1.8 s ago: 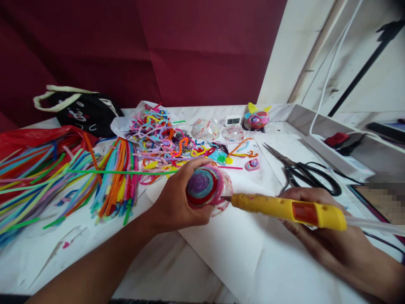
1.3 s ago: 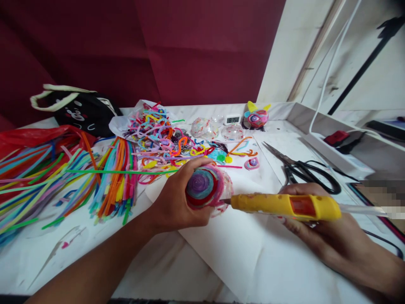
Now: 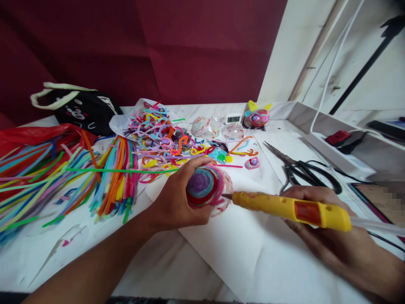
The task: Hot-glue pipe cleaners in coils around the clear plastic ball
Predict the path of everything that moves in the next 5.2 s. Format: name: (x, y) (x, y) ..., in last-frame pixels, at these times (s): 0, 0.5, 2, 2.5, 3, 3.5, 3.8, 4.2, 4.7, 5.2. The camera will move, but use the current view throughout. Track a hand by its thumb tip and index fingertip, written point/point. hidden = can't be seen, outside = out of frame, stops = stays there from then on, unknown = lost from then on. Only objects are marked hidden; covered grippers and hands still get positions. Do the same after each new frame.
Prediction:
clear plastic ball with pipe cleaner coils: (209, 187) (209, 188) (202, 181) (202, 182) (202, 184) (201, 183) (199, 180) (202, 183) (210, 184) (225, 162)
yellow hot glue gun: hidden hidden (272, 191) (255, 208) (244, 212) stops
left hand: (212, 203)/(214, 163) (213, 202)/(215, 163) (203, 194)/(201, 154) (202, 194)/(200, 154) (203, 198)/(203, 156) (204, 195)/(203, 155) (201, 195)/(198, 154) (206, 198)/(202, 158) (212, 203)/(201, 156) (200, 172)/(192, 147)

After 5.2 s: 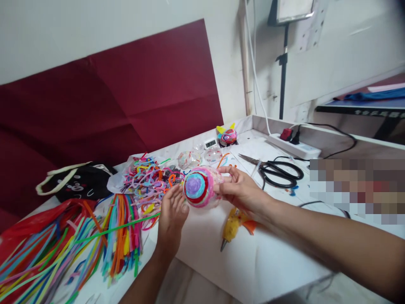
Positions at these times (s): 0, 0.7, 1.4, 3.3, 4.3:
clear plastic ball with pipe cleaner coils: (202, 188) (208, 180) (206, 188) hidden (233, 178)
left hand: (186, 203)/(178, 185) (185, 179)/(203, 179) (190, 186)/(205, 186) (211, 208)/(208, 226) (154, 185)/(153, 184)
right hand: (214, 193)/(218, 171) (228, 181)/(221, 159) (215, 196)/(215, 171) unknown

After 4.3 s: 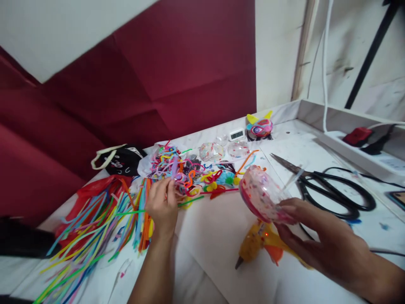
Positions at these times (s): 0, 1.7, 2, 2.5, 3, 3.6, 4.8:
clear plastic ball with pipe cleaner coils: (263, 196) hidden (258, 209) (259, 203) (258, 200) (260, 197) (240, 180)
short pale peach pipe cleaner: hidden hidden hidden (176, 180) (177, 179) (202, 182) (212, 184)
left hand: (174, 182)/(174, 180) (188, 183)/(178, 183) (188, 186)/(187, 181) (179, 182)/(182, 179) (172, 187)/(181, 190) (200, 188)/(204, 184) (210, 190)/(207, 184)

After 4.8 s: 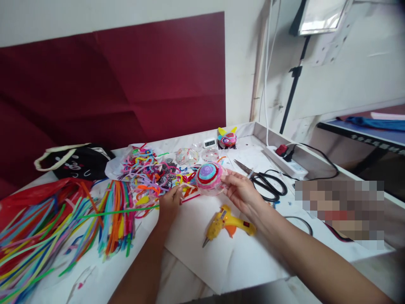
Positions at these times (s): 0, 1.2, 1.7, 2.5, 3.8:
clear plastic ball with pipe cleaner coils: (209, 178) (199, 184) (197, 181) (165, 175) (179, 181)
short pale peach pipe cleaner: (186, 186) (201, 218) (201, 218) (201, 218) (213, 177)
left hand: (184, 190)/(182, 185) (196, 193)/(194, 186) (186, 190)/(189, 190) (162, 181)/(157, 186) (174, 184)/(170, 186)
right hand: (223, 169)/(219, 167) (209, 190)/(213, 181) (208, 186)/(212, 183) (191, 204)/(192, 198) (206, 179)/(210, 181)

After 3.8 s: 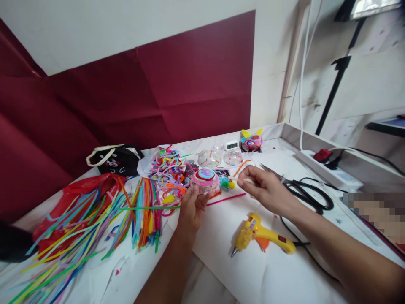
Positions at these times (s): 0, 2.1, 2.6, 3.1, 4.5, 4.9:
yellow hot glue gun: (254, 231) (251, 208) (267, 197) hidden (239, 215) (239, 215)
right hand: (238, 182)/(242, 185) (271, 224)/(268, 216) (267, 218)/(272, 210) unknown

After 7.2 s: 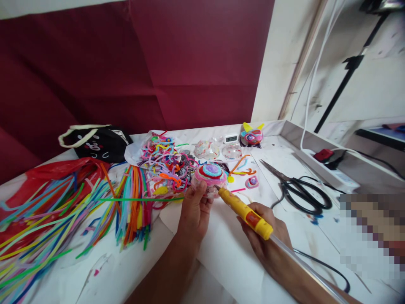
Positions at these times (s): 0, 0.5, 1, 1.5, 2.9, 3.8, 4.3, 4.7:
yellow hot glue gun: (246, 213) (245, 214) (246, 214) (249, 214) (249, 214) (265, 204) (273, 230) (259, 245)
left hand: (209, 182)/(202, 187) (208, 182)/(201, 186) (209, 182)/(202, 186) (206, 181)/(200, 186) (206, 180)/(200, 185) (197, 177)/(193, 180) (199, 177)/(195, 178) (200, 178)/(196, 178)
right hand: (243, 221)/(244, 212) (243, 220)/(244, 212) (244, 221)/(244, 212) (246, 220)/(247, 212) (247, 220)/(247, 213) (255, 220)/(264, 228) (274, 251)/(286, 261) (260, 260)/(271, 270)

